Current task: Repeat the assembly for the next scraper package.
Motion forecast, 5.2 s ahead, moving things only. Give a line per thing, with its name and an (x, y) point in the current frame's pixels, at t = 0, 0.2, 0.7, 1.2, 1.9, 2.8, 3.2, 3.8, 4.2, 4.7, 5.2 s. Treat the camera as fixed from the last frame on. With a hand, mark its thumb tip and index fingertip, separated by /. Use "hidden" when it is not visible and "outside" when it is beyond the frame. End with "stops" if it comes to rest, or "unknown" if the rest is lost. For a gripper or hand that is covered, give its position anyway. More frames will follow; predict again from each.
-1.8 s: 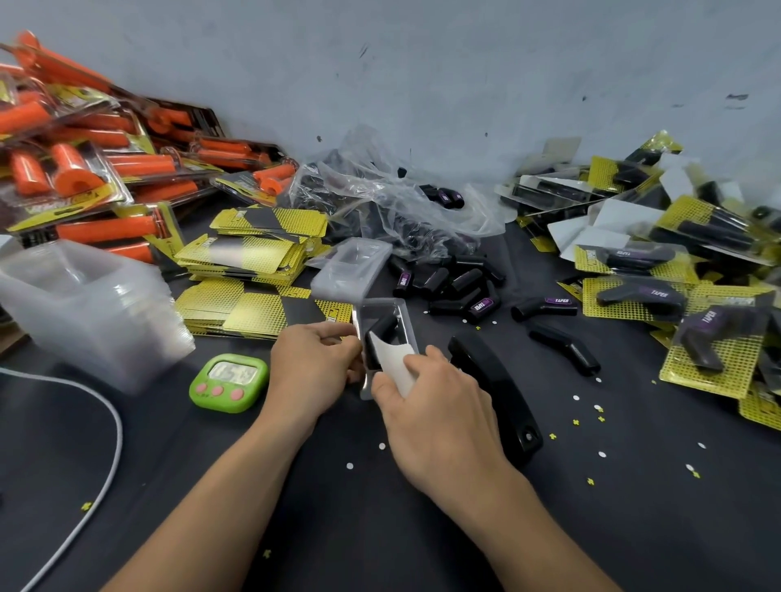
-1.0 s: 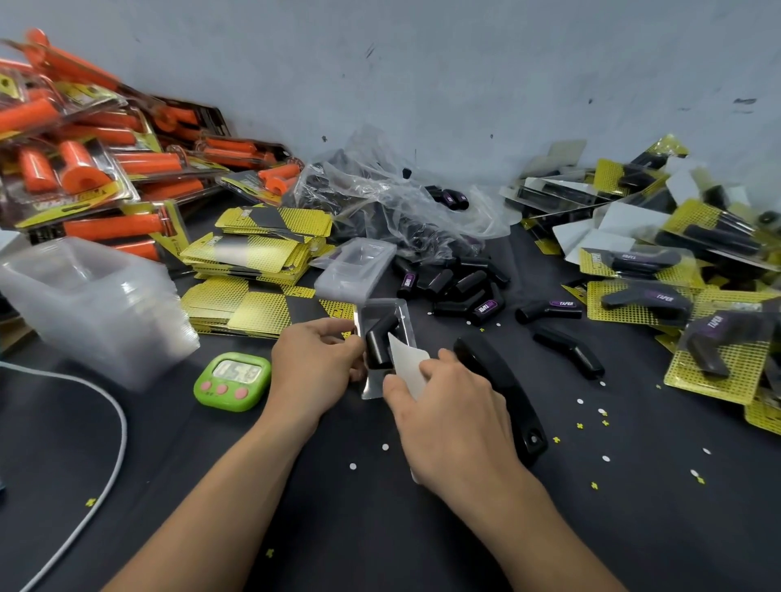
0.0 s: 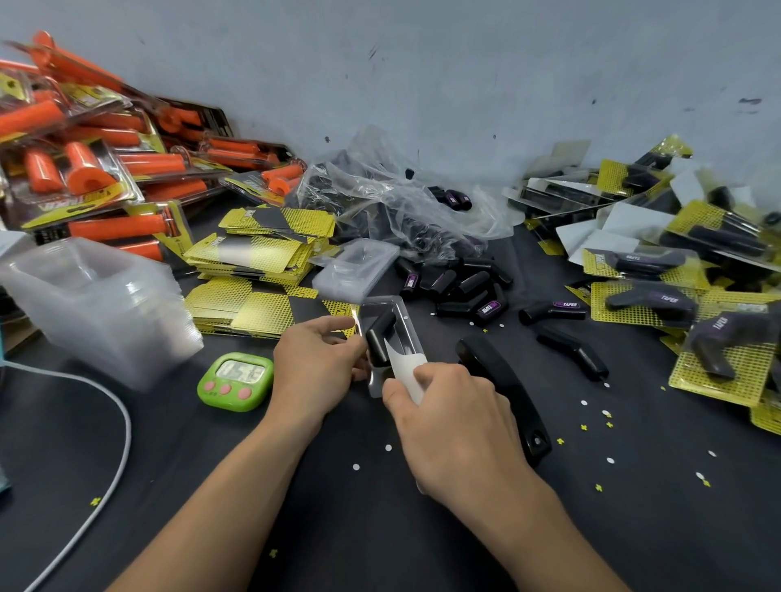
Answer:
clear plastic blister shell: (389, 339) (391, 337) (393, 332) (389, 323) (410, 299) hidden hidden (371, 344) (371, 344) (358, 330) (356, 311)
black angled scraper: (379, 332) (381, 331) (380, 330) (378, 323) (410, 303) hidden hidden (364, 324) (366, 323) (351, 311) (342, 302)
yellow backing card with white back: (411, 376) (401, 386) (398, 390) (398, 391) (398, 414) (374, 377) (371, 355) (365, 343) (371, 343) (354, 327) (357, 308)
black stapler: (509, 393) (509, 393) (509, 393) (509, 393) (509, 393) (509, 393) (509, 393) (509, 393) (509, 393) (484, 412) (427, 380)
left hand: (358, 343)/(357, 323) (360, 346)/(359, 323) (365, 364)/(367, 313) (379, 376)/(355, 280) (391, 352)/(382, 346) (368, 319)/(370, 322) (350, 299)/(350, 302) (368, 336)/(372, 323) (369, 345)/(377, 317) (354, 329)/(359, 305) (355, 316)/(371, 280)
right hand: (386, 371)/(425, 404) (379, 390)/(407, 373) (378, 400)/(403, 344) (359, 407)/(409, 335) (413, 354)/(420, 327) (381, 365)/(386, 391) (393, 396)/(383, 347) (356, 398)/(385, 327) (404, 380)/(400, 338) (458, 337)/(483, 398) (393, 425)/(412, 347)

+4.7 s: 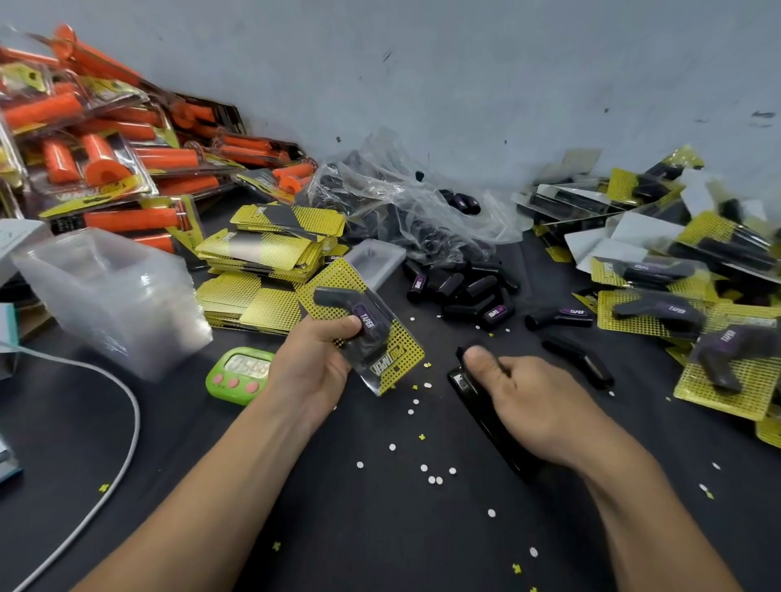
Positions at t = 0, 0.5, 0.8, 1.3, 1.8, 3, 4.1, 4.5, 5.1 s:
clear plastic blister shell: (365, 330) (364, 310) (369, 311) (373, 313) (369, 316) hidden hidden hidden hidden
yellow backing card with white back: (361, 326) (365, 307) (371, 307) (374, 310) (369, 313) hidden hidden hidden hidden
black stapler: (491, 415) (436, 381) (428, 373) (432, 370) (446, 362) (503, 374) stops
stack of clear blister shells: (373, 260) (373, 260) (373, 260) (373, 260) (373, 260) (373, 260) (347, 263) (352, 270) (374, 280)
left hand: (361, 328)/(366, 305) (364, 314)/(380, 280) (368, 324)/(388, 293) (373, 327)/(389, 294) (366, 323)/(380, 295) (356, 311)/(357, 303) (362, 334)/(361, 317) (363, 332)/(362, 320) (379, 333)/(365, 321)
right hand: (465, 340)/(488, 401) (399, 424)/(419, 348) (394, 414)/(417, 347) (399, 403)/(419, 350) (407, 392)/(423, 349) (475, 336)/(469, 311) (352, 293)/(351, 273) (368, 304)/(362, 287) (420, 244)/(396, 229)

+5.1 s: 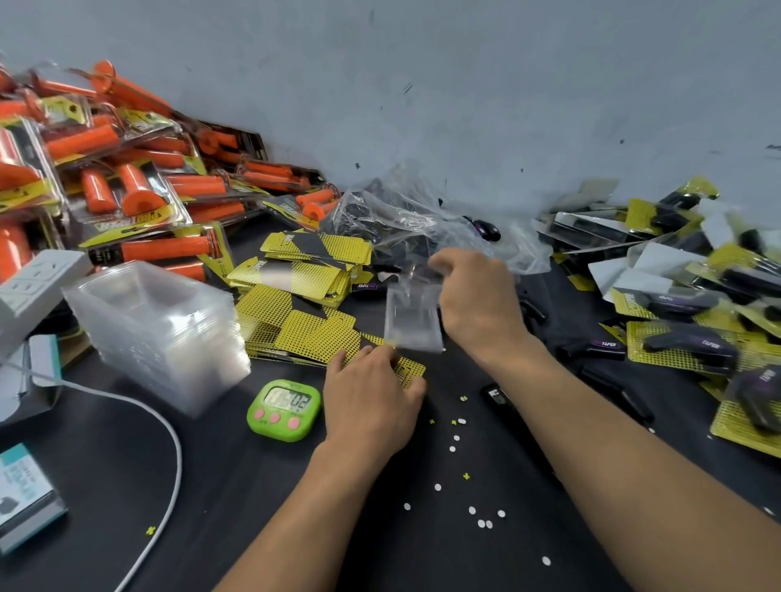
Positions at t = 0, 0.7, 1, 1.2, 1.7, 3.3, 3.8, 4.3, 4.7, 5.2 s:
clear plastic blister shell: (412, 269) (446, 406) (446, 398) (444, 424) (466, 427) (437, 408) (441, 397) (445, 386) (449, 378) (428, 367)
black angled scraper: hidden hidden hidden hidden hidden (450, 400) (444, 385) (438, 371) (434, 361) (420, 365)
yellow backing card with white back: (376, 354) (379, 352) (382, 352) (394, 356) (389, 347) (388, 353) (344, 340) (407, 278) (470, 464) (459, 455)
left hand: (414, 367)/(397, 353) (424, 365)/(366, 327) (405, 365)/(372, 329) (393, 352)/(389, 322) (426, 368)/(429, 366) (439, 414)/(435, 337) unknown
right hand: (456, 279)/(431, 263) (498, 456)/(481, 446) (434, 458)/(441, 440) (492, 390)/(476, 364) (542, 362)/(518, 345) (457, 396)/(442, 395) (358, 361)/(362, 360) (441, 301)/(422, 299) (491, 465)/(500, 468) (497, 443)/(477, 411)

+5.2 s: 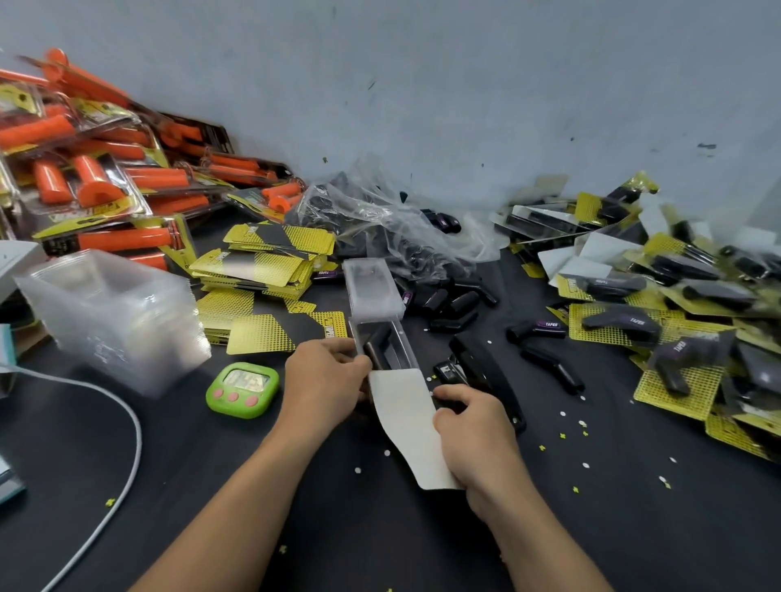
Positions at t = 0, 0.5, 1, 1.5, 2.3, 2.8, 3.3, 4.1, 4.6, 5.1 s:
clear plastic blister shell: (384, 348) (388, 349) (381, 345) (383, 347) (384, 340) (391, 336) (397, 334) (404, 330) (406, 305) hidden
black angled scraper: (377, 347) (382, 349) (380, 348) (382, 351) (383, 346) (392, 340) (397, 341) (408, 336) hidden hidden
yellow backing card with white back: (412, 427) (409, 435) (408, 420) (410, 419) (410, 426) (412, 420) (414, 420) (410, 407) (399, 386) (397, 373)
left hand: (359, 359)/(358, 346) (365, 347)/(363, 334) (362, 346)/(348, 325) (357, 357)/(349, 328) (366, 365)/(373, 345) (364, 357)/(373, 334) (373, 377)/(378, 331) (392, 396)/(387, 331) (377, 387)/(394, 325) (374, 341)/(374, 321)
right hand: (445, 413)/(428, 386) (433, 412)/(440, 427) (419, 401)/(433, 420) (434, 398)/(450, 426) (410, 408)/(410, 415) (412, 398)/(407, 416) (416, 395)/(410, 415) (416, 372)/(420, 414) (404, 404)/(402, 409) (411, 369)/(418, 417)

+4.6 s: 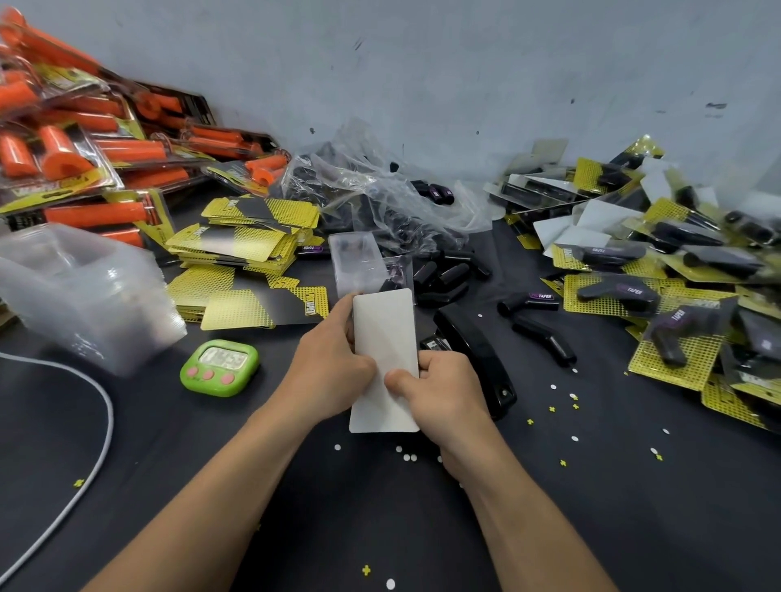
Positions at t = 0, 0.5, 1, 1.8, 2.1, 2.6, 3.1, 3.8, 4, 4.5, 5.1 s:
black stapler: (478, 358) (478, 358) (478, 358) (478, 358) (443, 321) (419, 365) (405, 368) (397, 366) (398, 363) (404, 359) (404, 357)
clear plastic blister shell: (390, 276) hidden hidden (363, 325) (351, 324) (336, 306) (341, 297) (361, 298) (362, 295) (363, 294) (356, 298)
black angled scraper: hidden hidden hidden (362, 308) (347, 309) (333, 296) (335, 289) (355, 294) stops
yellow backing card with white back: (384, 360) (381, 347) (373, 336) (362, 322) (347, 320) (334, 302) (340, 293) (361, 295) (362, 292) (363, 290) (356, 294)
left hand: (360, 361)/(378, 297) (357, 313)/(357, 293) (319, 286)/(323, 294) (362, 321)/(376, 312) (351, 323)/(350, 304) (332, 304)/(341, 287) (334, 298)/(345, 278) (356, 308)/(369, 289) (361, 305)/(372, 286) (361, 304)/(374, 281) (357, 303)/(364, 282)
right hand: (387, 378)/(387, 383) (395, 342)/(402, 392) (391, 385)/(386, 383) (388, 363)/(390, 364) (431, 335)/(426, 329) (404, 376)/(446, 321) (378, 408)/(399, 350) (367, 393)/(384, 347) (370, 386)/(390, 343) (377, 376)/(391, 342) (377, 374)/(395, 333)

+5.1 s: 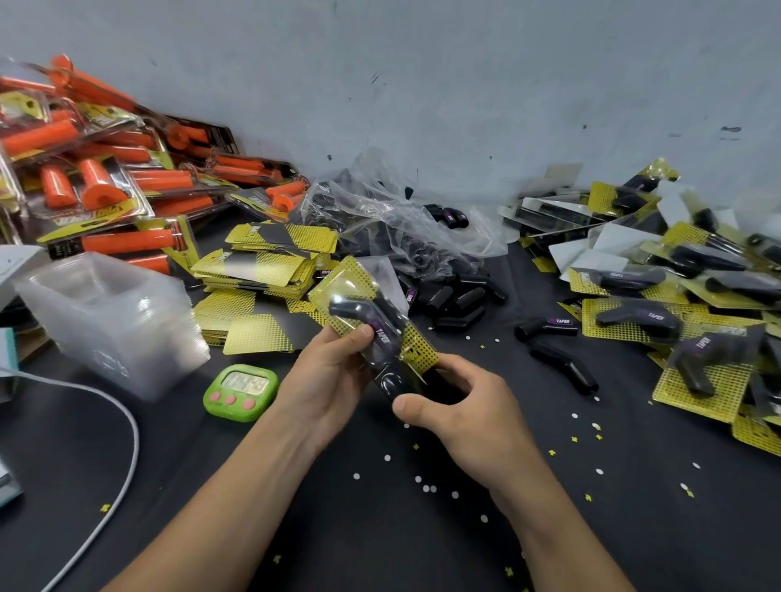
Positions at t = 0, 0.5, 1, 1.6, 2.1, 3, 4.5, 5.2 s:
black stapler: (421, 385) (452, 373) (467, 418) (467, 418) (467, 418) (467, 418) (467, 418) hidden
stack of clear blister shells: (386, 278) (386, 278) (386, 278) (386, 278) (357, 276) (365, 284) stops
clear plastic blister shell: (373, 325) (368, 336) (444, 308) hidden hidden hidden hidden hidden
black angled scraper: (370, 320) (363, 321) (444, 293) hidden hidden hidden hidden hidden
yellow backing card with white back: (373, 321) (366, 333) (441, 304) hidden hidden hidden hidden hidden
clear plastic blister shell: hidden hidden hidden hidden hidden hidden (384, 247) (389, 368)
yellow backing card with white back: (281, 333) (281, 333) (281, 333) (280, 331) (301, 328) (301, 326) (303, 323) (307, 324)
left hand: (374, 330)/(381, 308) (363, 331)/(377, 313) (332, 301)/(381, 310) (349, 352)/(324, 297) (356, 350)/(340, 319) (371, 327)/(356, 294) (371, 337)/(357, 306) (362, 339)/(364, 337)
right hand: (396, 404)/(412, 361) (411, 366)/(435, 326) (454, 337)/(447, 348) (401, 314)/(387, 290) (383, 317)/(375, 313) (382, 338)/(371, 312) (435, 262)/(425, 246) (389, 355)/(399, 333)

